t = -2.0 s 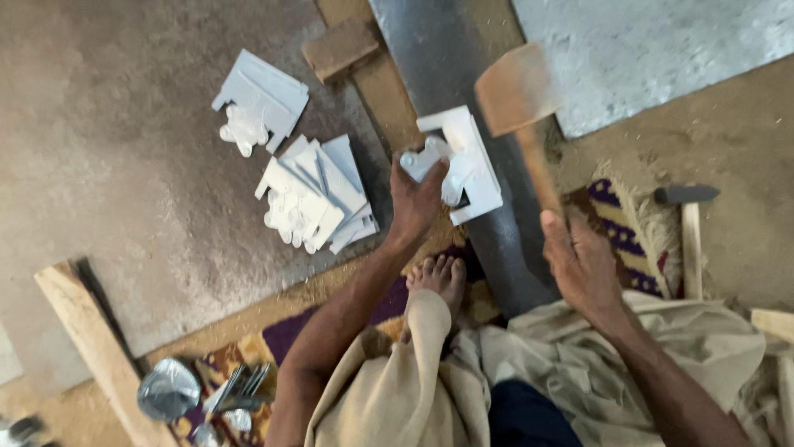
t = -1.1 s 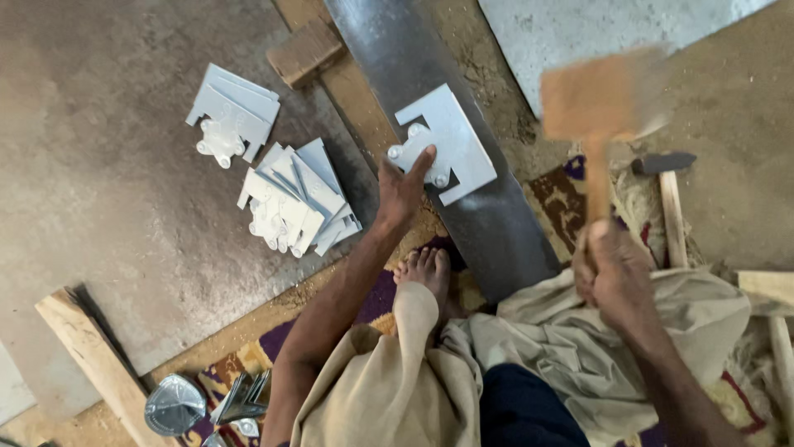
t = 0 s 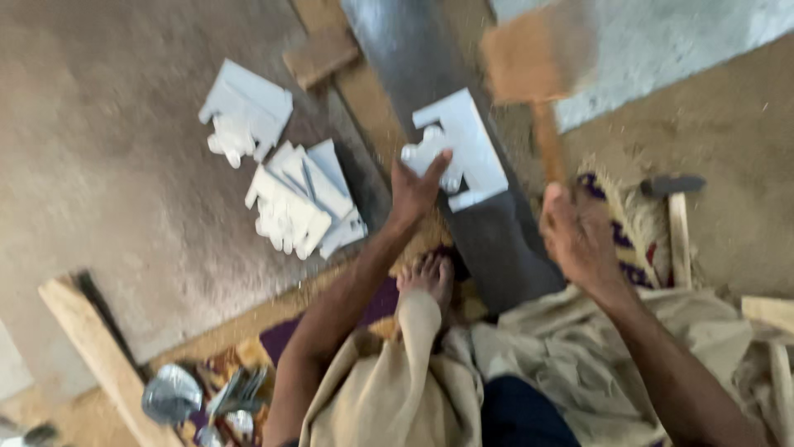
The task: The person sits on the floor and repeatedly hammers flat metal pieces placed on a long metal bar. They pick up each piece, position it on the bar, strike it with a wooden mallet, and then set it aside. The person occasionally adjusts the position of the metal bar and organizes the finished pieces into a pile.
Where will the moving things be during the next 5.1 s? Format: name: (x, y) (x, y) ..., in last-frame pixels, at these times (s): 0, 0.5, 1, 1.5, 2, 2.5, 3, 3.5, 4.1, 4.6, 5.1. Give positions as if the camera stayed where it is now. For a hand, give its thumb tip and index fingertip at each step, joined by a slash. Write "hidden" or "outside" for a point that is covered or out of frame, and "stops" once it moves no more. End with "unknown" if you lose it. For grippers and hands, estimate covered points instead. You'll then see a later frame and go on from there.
wooden mallet: (542, 99) (522, 164) (535, 190) (539, 194) (538, 192) (535, 194) (535, 194) (536, 193) (528, 163) (527, 152) (507, 187)
notched metal plate with riveted tab: (458, 150) (458, 150) (347, 151) (233, 115) stops
notched metal plate with riveted tab: (288, 210) (288, 210) (288, 210) (287, 210) (273, 189) (286, 184) (281, 179) (329, 175) (424, 168) stops
notched metal plate with riveted tab: hidden hidden hidden hidden hidden hidden hidden (318, 123) (325, 144) stops
left hand: (450, 150)/(438, 149) (444, 153)/(427, 151) (333, 146)/(323, 140) (301, 233)/(260, 216) (250, 190)/(247, 192) (249, 174)/(242, 175) (233, 172)/(233, 181) (280, 167)/(282, 165) (416, 162)/(400, 155) stops
right hand: (548, 190)/(550, 220) (550, 237)/(546, 242) (550, 255)/(550, 278) (549, 256)/(551, 284) (547, 257)/(547, 284) (546, 259)/(541, 277) (545, 259)/(543, 280) (546, 256)/(545, 279) (547, 250)/(541, 276) (524, 222)/(530, 246) (533, 264)/(536, 278)

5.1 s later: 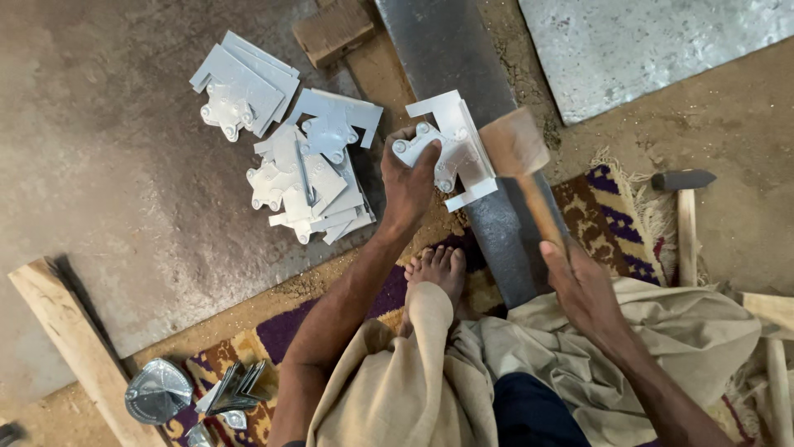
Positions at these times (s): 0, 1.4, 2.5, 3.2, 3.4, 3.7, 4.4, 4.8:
wooden mallet: (524, 175) (568, 159) (527, 134) (544, 134) (560, 129) (573, 168) (517, 115) (549, 153)
right hand: (548, 254)/(550, 269) (560, 224)/(558, 240) (550, 218)/(549, 222) (556, 204)/(549, 216) (570, 217)/(561, 237) (573, 245)/(575, 270) (546, 198)/(542, 216) (562, 229)/(557, 236)

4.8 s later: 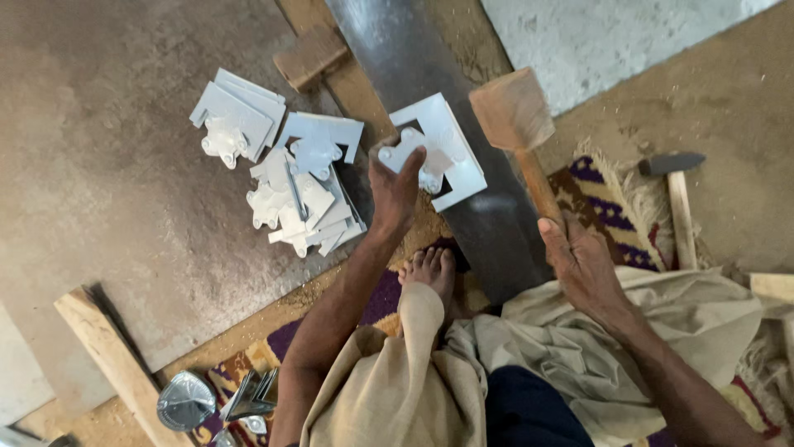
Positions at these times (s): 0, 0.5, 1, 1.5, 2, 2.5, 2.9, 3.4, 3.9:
wooden mallet: (524, 149) (581, 141) (632, 152) (515, 154) (544, 65) (515, 151) (527, 181) (534, 182) (521, 184)
notched metal plate with riveted tab: (435, 153) (447, 150) (453, 147) (451, 147) (453, 143) (451, 149) (416, 160) (221, 127) (221, 127)
left hand: (421, 150)/(398, 139) (436, 154)/(431, 155) (444, 150)/(440, 155) (445, 148)/(438, 150) (444, 146)/(420, 142) (440, 150)/(427, 148) (402, 156)/(386, 151) (298, 164)/(263, 148) (323, 154)/(300, 146)
right hand: (541, 224)/(543, 230) (596, 232)/(582, 260) (595, 221)/(579, 243) (551, 223)/(565, 259) (557, 175)/(552, 204) (549, 226)/(554, 216) (556, 253)/(557, 255) (552, 248)/(554, 273) (546, 250)/(551, 271)

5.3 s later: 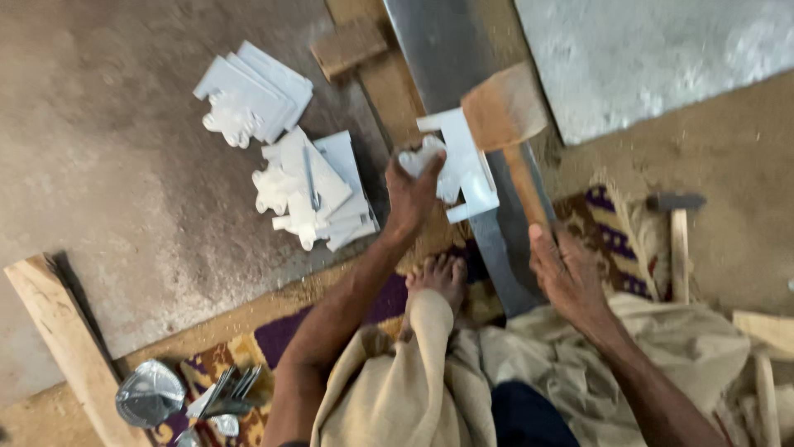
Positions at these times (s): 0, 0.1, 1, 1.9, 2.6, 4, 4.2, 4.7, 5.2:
wooden mallet: (511, 147) (527, 171) (565, 205) (543, 140) (568, 213) (548, 179) (528, 197) (662, 165) (647, 167)
notched metal plate with riveted tab: (454, 165) (455, 167) (459, 168) (461, 167) (463, 166) (467, 162) (464, 163) (482, 157) (486, 152)
left hand: (441, 155)/(427, 151) (441, 152)/(428, 147) (445, 157)/(430, 147) (445, 155)/(431, 143) (444, 157)/(430, 145) (447, 154)/(429, 143) (448, 153)/(425, 141) (469, 157)/(461, 160) (473, 154)/(463, 157)
right hand: (534, 229)/(535, 251) (538, 241)/(539, 252) (554, 264)/(558, 272) (545, 225)/(547, 228) (559, 271)/(566, 269) (564, 259)/(566, 267) (558, 272)/(566, 274) (627, 259)/(602, 275) (606, 237)/(588, 260)

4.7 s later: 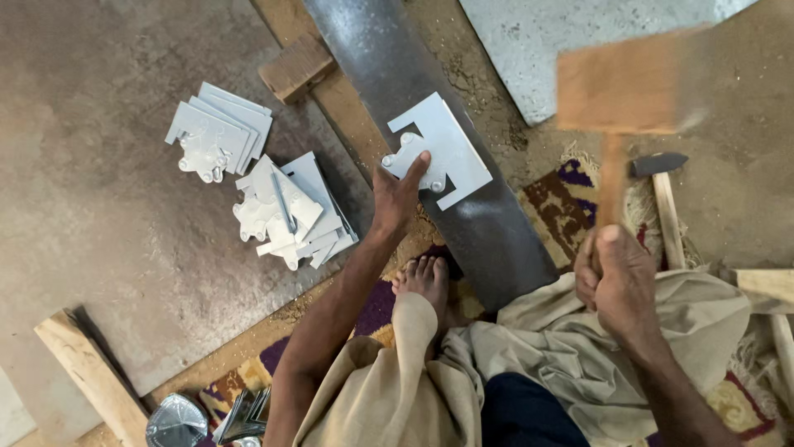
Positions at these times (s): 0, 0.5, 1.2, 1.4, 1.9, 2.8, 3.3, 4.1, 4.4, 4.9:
wooden mallet: (615, 132) (597, 137) (617, 26) (489, 105) (519, 163) (522, 178) (517, 177) (515, 175) (514, 178) (507, 157)
notched metal plate with riveted tab: (437, 153) (440, 148) (443, 148) (441, 147) (439, 149) (211, 133) stops
notched metal plate with riveted tab: (278, 204) (278, 204) (278, 204) (278, 204) (278, 204) (278, 204) (283, 197) (368, 147) (414, 157) (418, 162)
notched metal plate with riveted tab: hidden hidden hidden hidden hidden hidden hidden (338, 145) (352, 154) (352, 154)
left hand: (426, 155)/(422, 158) (430, 151)/(424, 155) (434, 146)/(429, 151) (429, 145)/(410, 142) (430, 148)/(426, 151) (275, 203)/(235, 199) (289, 198)/(282, 192) (390, 164)/(383, 153) (435, 161)/(420, 137) (409, 166)/(396, 157)
right hand: (595, 233)/(575, 252) (567, 215)/(556, 240) (576, 165)/(558, 195) (536, 184)/(533, 195) (548, 230)/(549, 220) (540, 246)/(543, 268) (537, 247)/(541, 257) (535, 247)/(537, 261) (534, 247)/(538, 261) (532, 233)/(530, 256)

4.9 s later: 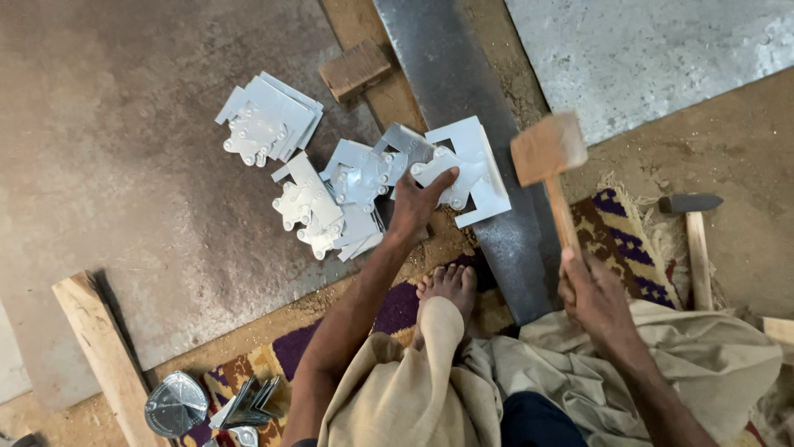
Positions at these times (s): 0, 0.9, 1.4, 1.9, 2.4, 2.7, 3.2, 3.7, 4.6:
wooden mallet: (552, 178) (577, 186) (546, 184) (543, 153) (556, 153) (578, 179) (541, 204) (546, 172) (542, 203)
right hand: (569, 253)/(563, 276) (579, 258)/(574, 272) (569, 262)/(570, 274) (555, 223)/(554, 228) (568, 240)/(563, 248) (575, 260)/(581, 279) (573, 277)/(580, 290) (560, 236)/(564, 243) (574, 267)/(580, 267)

